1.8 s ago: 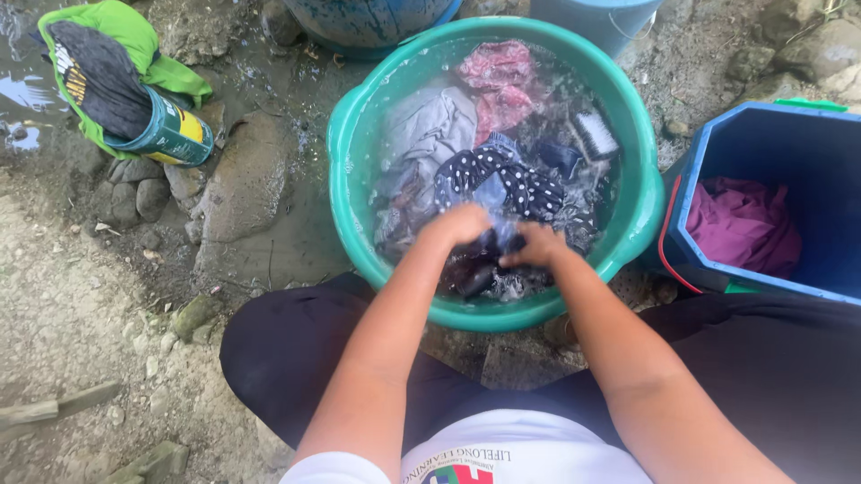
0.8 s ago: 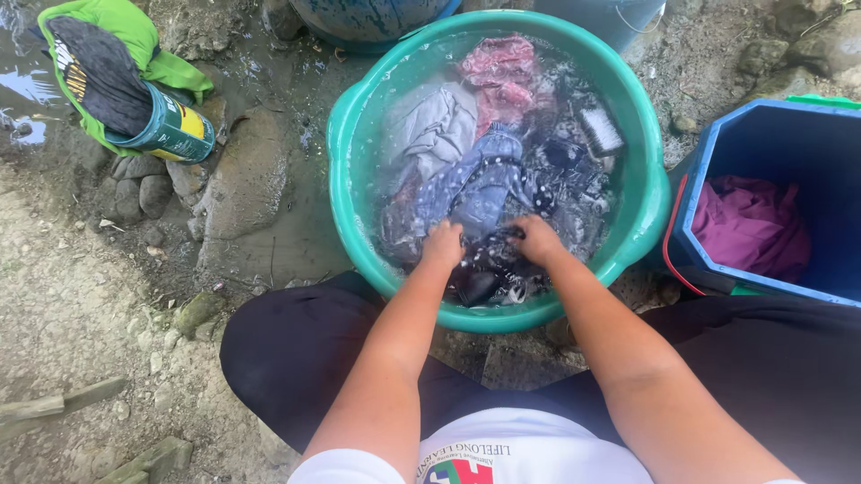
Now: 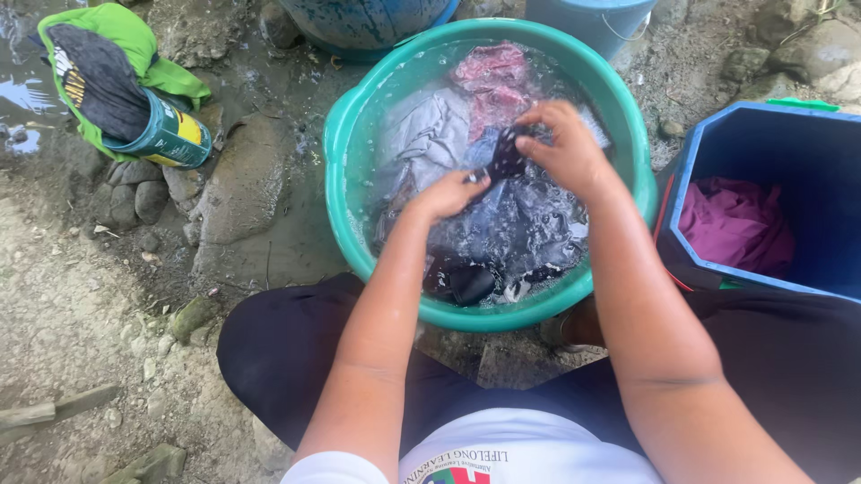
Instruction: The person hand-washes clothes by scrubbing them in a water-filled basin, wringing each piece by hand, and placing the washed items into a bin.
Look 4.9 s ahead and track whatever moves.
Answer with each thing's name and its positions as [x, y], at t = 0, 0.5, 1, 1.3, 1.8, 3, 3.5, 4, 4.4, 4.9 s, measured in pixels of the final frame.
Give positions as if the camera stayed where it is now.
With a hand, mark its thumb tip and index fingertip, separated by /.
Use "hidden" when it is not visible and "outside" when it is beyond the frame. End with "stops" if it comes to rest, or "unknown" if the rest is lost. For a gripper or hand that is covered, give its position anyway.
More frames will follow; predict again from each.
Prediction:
navy polka-dot garment: [504, 157] [450, 134] [503, 145] [462, 157] [487, 137] [479, 188] [462, 169] [444, 136] [495, 175] [521, 185]
left hand: [492, 182]/[488, 179] [361, 104]/[415, 82] [439, 166]/[443, 168] [446, 160]/[466, 160] [397, 133]/[425, 122] [484, 250]/[481, 224] [444, 143]/[455, 135] [387, 109]/[416, 93] [449, 189]/[458, 158] [467, 193]/[479, 184]
right hand: [526, 147]/[528, 127] [519, 164]/[519, 161] [569, 133]/[567, 114] [480, 187]/[465, 176] [611, 99]/[594, 95] [523, 254]/[520, 219] [478, 239]/[470, 232] [493, 192]/[481, 176] [518, 164]/[502, 166] [582, 138]/[591, 116]

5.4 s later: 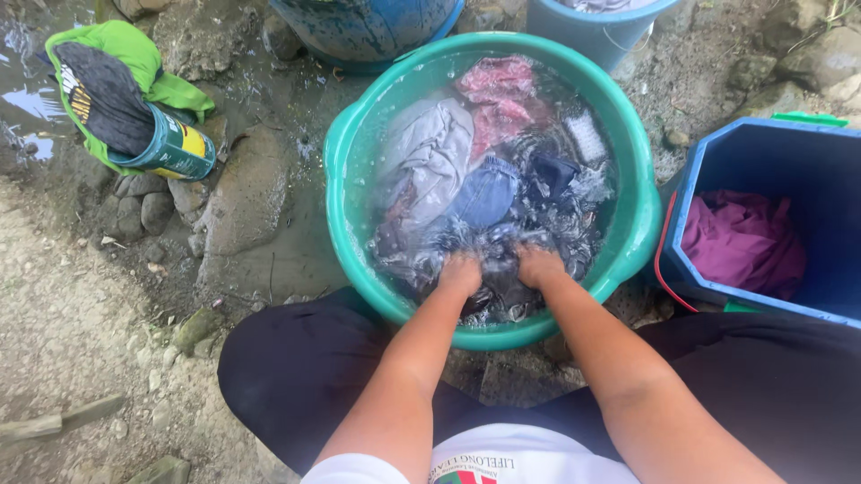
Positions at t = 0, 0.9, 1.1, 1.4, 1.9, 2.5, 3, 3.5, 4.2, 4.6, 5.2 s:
navy polka-dot garment: [498, 262] [499, 216] [511, 209] [494, 226] [496, 266] [459, 184] [458, 198] [497, 198] [474, 258] [477, 265] hidden
black garment: [478, 301] [478, 301] [478, 301] [478, 301] [478, 301] [478, 301] [478, 301] [478, 301] [478, 301] [478, 301] [477, 264]
left hand: [476, 263]/[477, 247] [502, 177]/[514, 185] [500, 192]/[515, 191] [477, 178]/[492, 193] [477, 271]/[473, 252] [373, 151]/[403, 157] [415, 174]/[456, 167] [496, 176]/[485, 165] [505, 221]/[508, 231] [507, 223]/[518, 236] [485, 257]/[485, 240]
right hand: [521, 255]/[514, 236] [495, 170]/[511, 185] [506, 167]/[513, 176] [489, 181]/[513, 197] [505, 274]/[508, 221] [497, 209]/[499, 195] [462, 209]/[465, 181] [512, 157]/[501, 161] [424, 305]/[446, 292] [448, 277]/[455, 269] [571, 223]/[579, 183]

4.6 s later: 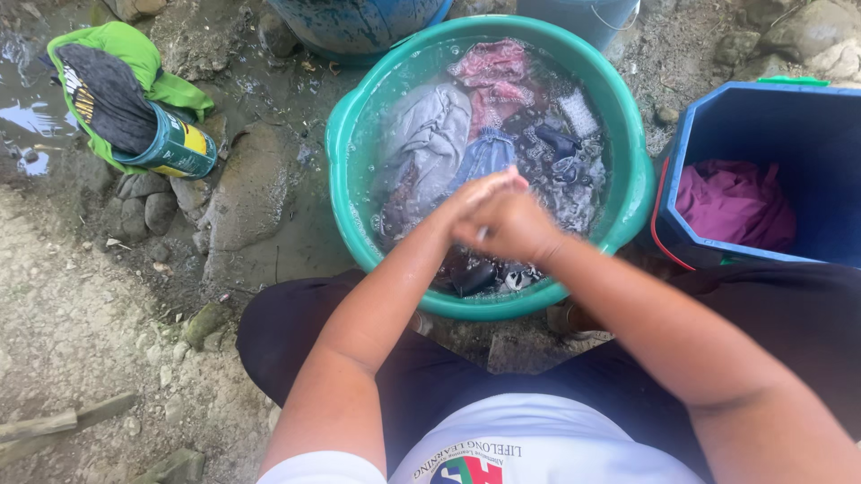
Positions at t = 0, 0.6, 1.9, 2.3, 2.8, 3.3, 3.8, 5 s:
navy polka-dot garment: [487, 226] hidden [723, 189] stops
black garment: [472, 278] [486, 234] [496, 216] [479, 177] [502, 181] [494, 150] [486, 122] [479, 152]
left hand: [514, 189]/[525, 202] [492, 228]/[491, 211] [478, 232]/[478, 217] [474, 165]/[486, 170] [477, 150]/[483, 153] [498, 238]/[499, 232] [409, 87]/[437, 91] [477, 229]/[479, 223]
right hand: [460, 236]/[466, 230] [577, 181]/[582, 144] [511, 241]/[518, 198] [437, 218]/[448, 188] [502, 150]/[523, 146] [521, 251]/[515, 207] [511, 147]/[514, 95] [518, 239]/[508, 207]

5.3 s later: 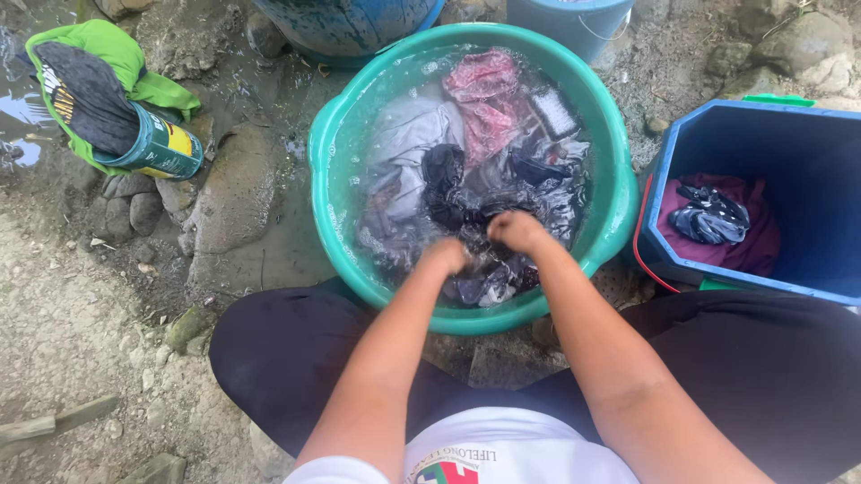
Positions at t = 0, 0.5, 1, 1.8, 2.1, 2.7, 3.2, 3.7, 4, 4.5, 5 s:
black garment: [460, 199] [461, 175] [438, 167] [448, 230] [430, 177] [483, 179] [488, 176] [481, 226] [492, 202] [450, 191] [498, 194]
left hand: [467, 260]/[458, 255] [433, 121]/[446, 149] [338, 129]/[337, 145] [456, 195]/[456, 201] [343, 136]/[369, 137] [479, 176]/[480, 174] [474, 199]/[439, 158] [469, 270]/[453, 234] [498, 246]/[449, 180] [407, 161]/[415, 152] [459, 168]/[476, 125]
right hand: [489, 234]/[495, 226] [479, 212]/[481, 198] [546, 131]/[548, 113] [474, 238]/[481, 202] [470, 206]/[461, 164] [462, 169]/[473, 174] [517, 199]/[538, 153] [514, 240]/[531, 214] [508, 154]/[499, 132] [486, 210]/[492, 155] [471, 196]/[481, 169]

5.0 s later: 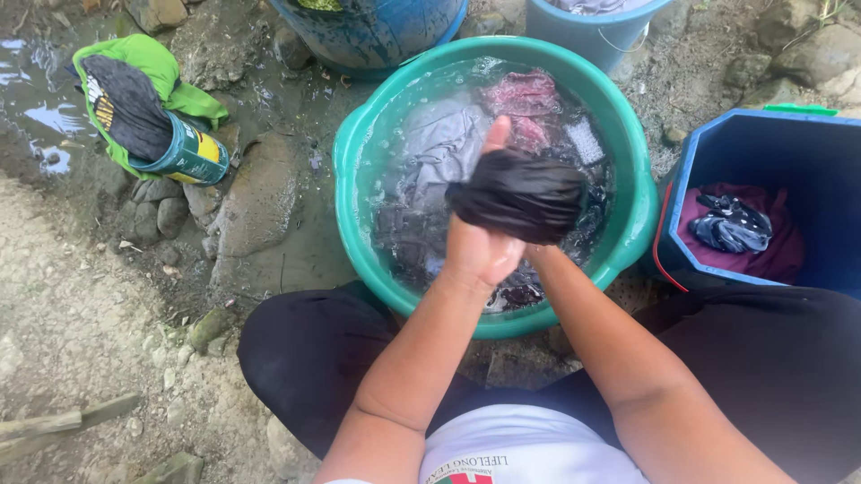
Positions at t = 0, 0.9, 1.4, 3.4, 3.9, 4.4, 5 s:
black garment: [519, 196] [447, 171] [489, 186] hidden hidden hidden hidden
gray garment with white tag: [505, 264] [505, 264] [505, 264] [536, 282] [528, 293] [472, 202] [490, 183]
left hand: [486, 168]/[503, 128] [395, 146]/[409, 117] [438, 161]/[458, 161] [520, 281]/[519, 264] [538, 206]/[538, 209] [385, 149]/[426, 146] [493, 183]/[506, 192]
right hand: [491, 200]/[500, 174] [505, 196]/[475, 182] [538, 185]/[518, 144] unknown

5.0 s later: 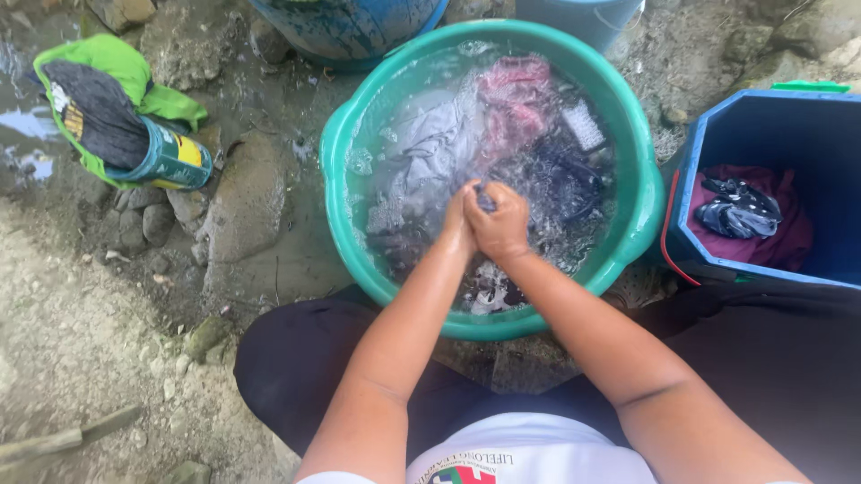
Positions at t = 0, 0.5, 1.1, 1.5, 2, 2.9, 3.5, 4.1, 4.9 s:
gray garment with white tag: [484, 198] [474, 183] [494, 207] [469, 236] [483, 253] [515, 246] [455, 241] [499, 232] [498, 286]
left hand: [486, 175]/[500, 183] [472, 201]/[449, 163] [484, 240]/[479, 215] [490, 257]/[474, 220] [514, 268]/[488, 197] [485, 242]/[503, 204] [395, 178]/[454, 169] [471, 189]/[480, 179] [525, 260]/[538, 252]
right hand: [486, 182]/[500, 197] [521, 205]/[541, 161] [534, 217]/[525, 207] [517, 207]/[514, 196] [496, 212]/[497, 215] [508, 227]/[507, 200] [487, 258]/[486, 202] [554, 167]/[527, 174] [473, 339]/[458, 329]

